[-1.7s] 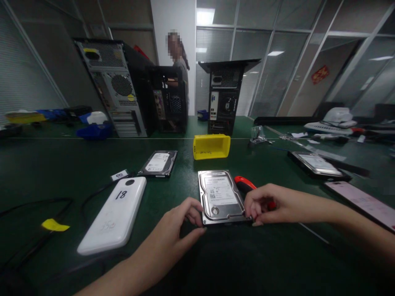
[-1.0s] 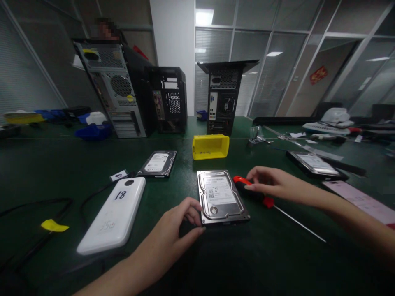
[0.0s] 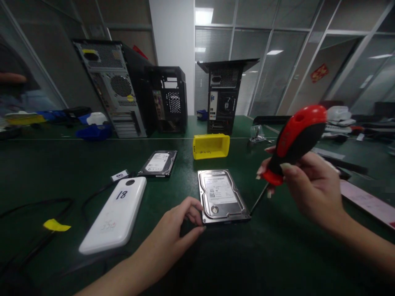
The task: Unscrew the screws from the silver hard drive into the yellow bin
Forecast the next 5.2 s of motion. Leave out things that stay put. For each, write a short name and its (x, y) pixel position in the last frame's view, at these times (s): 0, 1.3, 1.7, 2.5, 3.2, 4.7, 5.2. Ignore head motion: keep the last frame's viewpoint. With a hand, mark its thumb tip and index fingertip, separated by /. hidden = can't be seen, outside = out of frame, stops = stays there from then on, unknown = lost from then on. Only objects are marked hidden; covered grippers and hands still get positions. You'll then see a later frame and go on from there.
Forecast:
right hand: (280, 166)/(270, 153) (281, 174)/(269, 157) (278, 176)/(267, 162) (272, 159)/(256, 151) (281, 150)/(258, 151) (276, 157)/(261, 148) (266, 166)/(260, 158)

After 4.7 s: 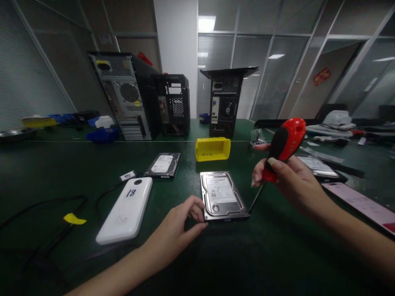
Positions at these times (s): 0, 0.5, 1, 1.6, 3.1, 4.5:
red and black screwdriver: (276, 160) (275, 164) (266, 163) (283, 163) (269, 163) (296, 166)
left hand: (205, 227)/(208, 215) (205, 227)/(207, 215) (205, 227)/(207, 215) (206, 227)/(207, 214) (205, 226)/(208, 214) (256, 225)/(256, 196)
right hand: (269, 162)/(256, 154) (259, 170)/(256, 163) (267, 166)/(256, 150) (276, 152)/(269, 162) (274, 162)/(303, 120) (295, 159)/(288, 145)

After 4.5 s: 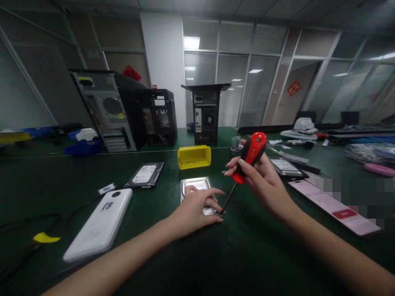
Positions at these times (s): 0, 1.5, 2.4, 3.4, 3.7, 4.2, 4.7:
red and black screwdriver: (244, 167) (246, 170) (245, 168) (226, 167) (218, 168) (222, 167) (224, 167)
left hand: (224, 223)/(226, 196) (221, 218)/(230, 209) (215, 209)/(225, 200) (225, 222)/(225, 219) (222, 222)/(225, 220) stops
right hand: (242, 161)/(239, 150) (242, 163)/(242, 153) (243, 162)/(245, 157) (212, 168)/(225, 145) (214, 155)/(215, 133) (225, 140)/(216, 131) (218, 143)/(222, 136)

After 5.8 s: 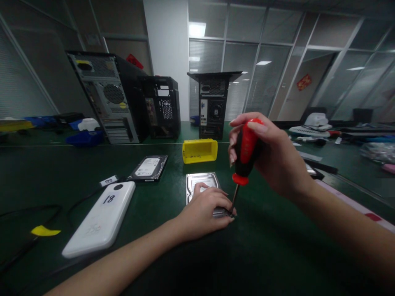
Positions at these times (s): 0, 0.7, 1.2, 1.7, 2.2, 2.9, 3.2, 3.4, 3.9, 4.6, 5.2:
left hand: (232, 222)/(237, 219) (233, 222)/(237, 219) (232, 222)/(237, 219) (232, 222)/(236, 219) (232, 222)/(237, 219) (233, 222)/(236, 218) (232, 227)/(236, 208) (232, 227)/(236, 208) (231, 226)/(235, 210) stops
right hand: (247, 123)/(236, 126) (255, 119)/(237, 127) (248, 124)/(243, 129) (242, 127)/(233, 130) (235, 135)/(240, 131) (252, 119)/(238, 138) (249, 123)/(241, 135) (263, 117)/(241, 128) (251, 122)/(243, 134) (256, 125)/(235, 130) (249, 150)/(259, 111)

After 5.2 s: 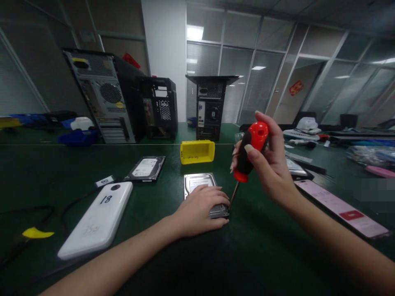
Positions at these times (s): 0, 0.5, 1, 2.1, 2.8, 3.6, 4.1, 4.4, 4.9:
right hand: (246, 151)/(255, 115) (253, 138)/(249, 121) (241, 144)/(258, 122) (253, 132)/(240, 121) (268, 129)/(252, 119) (242, 146)/(255, 120) (247, 138)/(250, 124) (240, 145)/(253, 124) (253, 133)/(243, 117)

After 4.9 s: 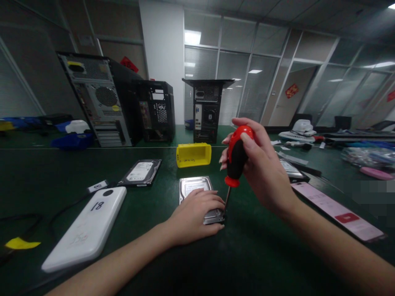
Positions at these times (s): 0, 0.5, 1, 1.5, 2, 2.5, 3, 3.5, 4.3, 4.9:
right hand: (244, 138)/(234, 122) (233, 149)/(242, 127) (251, 132)/(237, 129) (256, 133)/(239, 129) (245, 136)/(237, 135) (254, 132)/(234, 134) (238, 142)/(234, 139) (230, 150)/(240, 136) (237, 145)/(241, 136) (242, 142)/(239, 136)

